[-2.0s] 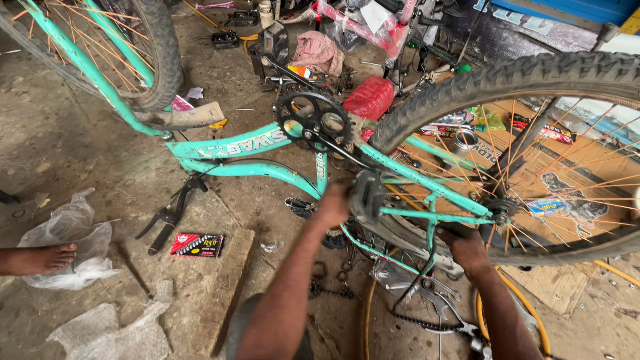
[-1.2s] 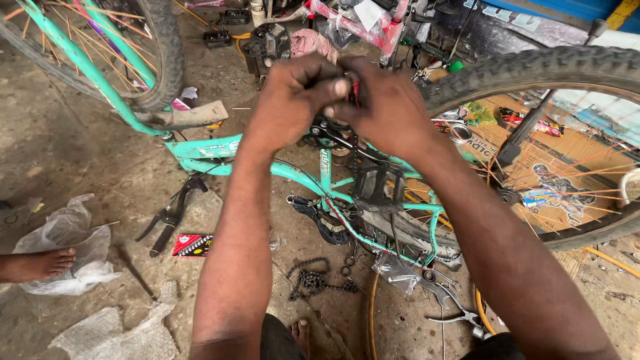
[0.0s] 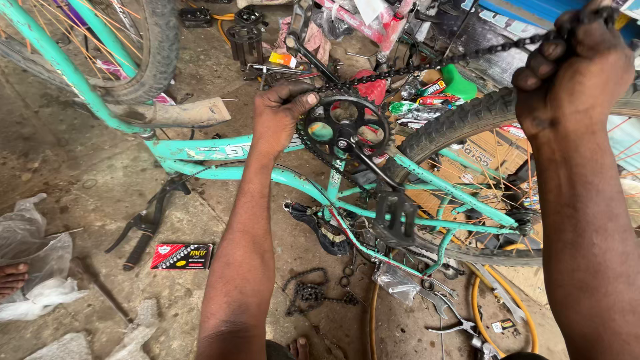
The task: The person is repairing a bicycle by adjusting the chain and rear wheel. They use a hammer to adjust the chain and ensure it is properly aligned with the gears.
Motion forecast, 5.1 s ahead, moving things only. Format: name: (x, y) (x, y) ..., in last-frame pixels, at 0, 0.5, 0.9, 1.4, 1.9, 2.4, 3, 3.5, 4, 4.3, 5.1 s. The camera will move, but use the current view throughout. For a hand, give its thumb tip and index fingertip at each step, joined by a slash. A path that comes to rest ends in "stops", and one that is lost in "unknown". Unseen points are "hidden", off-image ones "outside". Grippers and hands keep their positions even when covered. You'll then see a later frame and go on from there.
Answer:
black bicycle chain: (385, 75) (405, 96) (437, 106) (441, 149) (408, 122) (400, 137) (400, 134) (404, 138) (351, 154) (349, 150) (404, 133)
black crankset with chainring and pedals: (343, 126) (352, 123) (354, 112) (353, 110) (343, 113) stops
left hand: (315, 99)/(313, 90) (311, 113)/(312, 105) (309, 110)/(311, 100) (318, 97)/(312, 75) (515, 186)/(531, 177) (511, 192)/(521, 184) (510, 193)/(524, 185) (516, 195)/(528, 196) (518, 199)/(520, 194) (516, 198)/(517, 194) (521, 190)/(530, 191)
right hand: (579, 24)/(570, 28) (579, 113)/(570, 119) (604, 144)/(590, 157) (564, 193)/(563, 198) (534, 186)/(532, 187) (541, 188)/(539, 190) (531, 193)/(529, 201) (441, 266)/(445, 263) (417, 251)/(413, 248) (419, 247)/(415, 244) (600, 244)/(593, 245)

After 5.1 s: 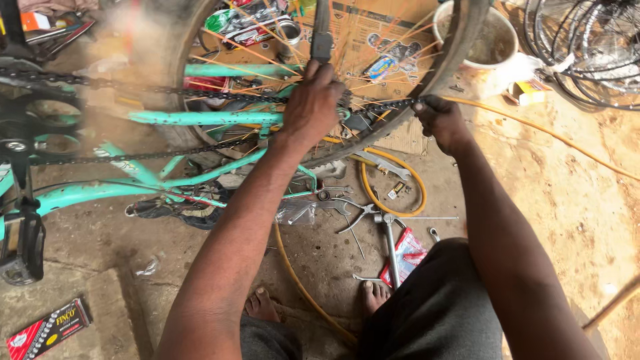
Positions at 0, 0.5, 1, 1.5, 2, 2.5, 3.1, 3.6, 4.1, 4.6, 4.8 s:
black bicycle chain: (190, 93) (184, 101) (190, 106) (198, 103) (190, 110) (210, 112) (271, 102) (379, 94) (241, 108) (225, 108) (216, 102)
left hand: (330, 96)/(338, 92) (326, 102)/(334, 96) (326, 106)/(335, 98) (329, 106)/(337, 96) (328, 108)/(336, 99) (326, 112)/(339, 103) (331, 113)/(343, 102) (329, 114)/(335, 107) (331, 122)/(337, 106) (331, 115)/(335, 95) (332, 117)/(335, 91)
right hand: (418, 104)/(415, 107) (411, 106)/(408, 107) (408, 108)/(402, 103) (408, 61)/(401, 52) (405, 121)/(399, 118) (411, 116)/(406, 112) (420, 84)/(422, 91) (407, 71)/(398, 67) (385, 68)/(378, 61) (380, 57)/(377, 73) (383, 46)/(381, 61)

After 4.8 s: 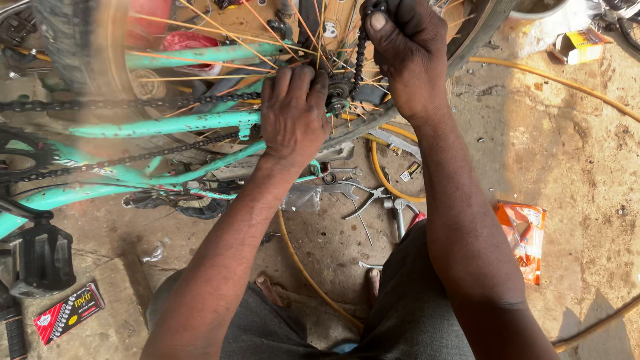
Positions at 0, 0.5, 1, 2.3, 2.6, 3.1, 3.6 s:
black bicycle chain: (165, 101) (152, 111) (173, 114) (176, 110) (174, 105) (156, 114) (146, 110)
left hand: (322, 102)/(322, 71) (334, 87)/(313, 81) (323, 82)/(311, 97) (328, 77)/(314, 93) (322, 100)/(320, 85) (311, 107)/(317, 79) (317, 94)/(314, 75)
right hand: (374, 11)/(375, 31) (294, 54)/(289, 39) (366, 110)/(372, 121) (340, 98)/(350, 74) (362, 82)/(366, 73) (362, 71)/(368, 72) (359, 62)/(368, 70)

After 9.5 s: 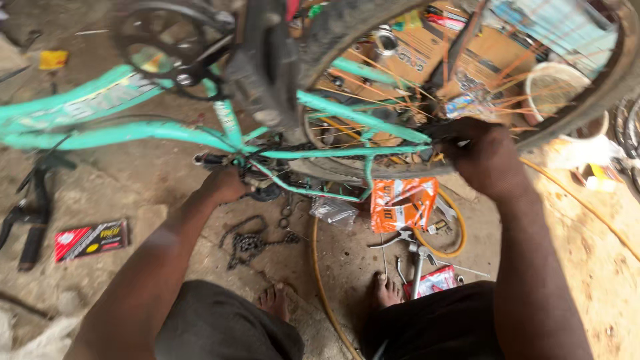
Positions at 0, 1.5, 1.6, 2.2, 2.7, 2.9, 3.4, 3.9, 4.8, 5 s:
black bicycle chain: (262, 165) (220, 152) (229, 148) (233, 126) (231, 124) (233, 124) (233, 131) (234, 123) (109, 140) (111, 141)
left hand: (251, 189)/(237, 176) (103, 105)/(101, 106) (115, 113)/(119, 107) (75, 66)/(51, 32) (74, 59)/(46, 30) (72, 50)/(45, 14) (76, 60)/(48, 32) (75, 50)/(46, 16) (175, 65)/(121, 42) (166, 61)/(115, 42)
right hand: (442, 148)/(441, 134) (427, 142)/(427, 128) (426, 142)/(428, 128) (432, 144)/(433, 130) (432, 145)/(435, 131) (432, 143)/(435, 129) (430, 146)/(435, 132) (431, 145)/(434, 131) (58, 95)/(67, 62) (91, 108)/(95, 85)

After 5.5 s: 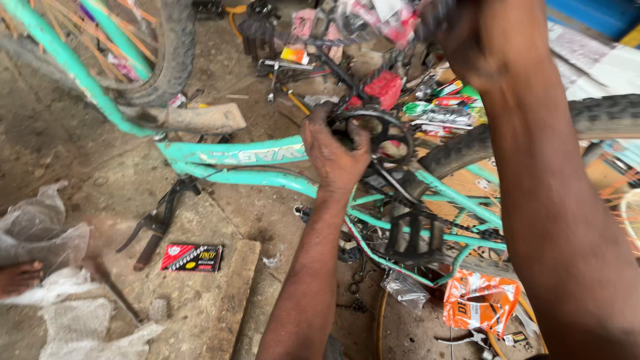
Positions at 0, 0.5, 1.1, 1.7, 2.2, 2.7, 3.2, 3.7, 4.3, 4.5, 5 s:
black bicycle chain: (365, 80) (444, 121) (444, 137) (453, 139) (457, 142) (478, 154) (447, 137) (429, 146) (426, 143) stops
left hand: (352, 121)/(326, 101) (338, 120)/(337, 106) (322, 147)/(322, 136) (348, 174)/(344, 165) (352, 147)/(346, 143) (382, 170)/(364, 173) (559, 212)/(564, 194) (553, 221)/(545, 210) (557, 227)/(553, 219) (555, 225)/(557, 219) (547, 223)/(550, 215)
right hand: outside (593, 143)/(589, 123) (618, 182)/(635, 163) (574, 200)/(574, 189) (551, 193)/(551, 188) (587, 192)/(583, 193) (591, 211)/(595, 203) (573, 241)/(573, 220) (578, 229)/(575, 222) (566, 245)/(555, 233) (553, 241)/(558, 240)

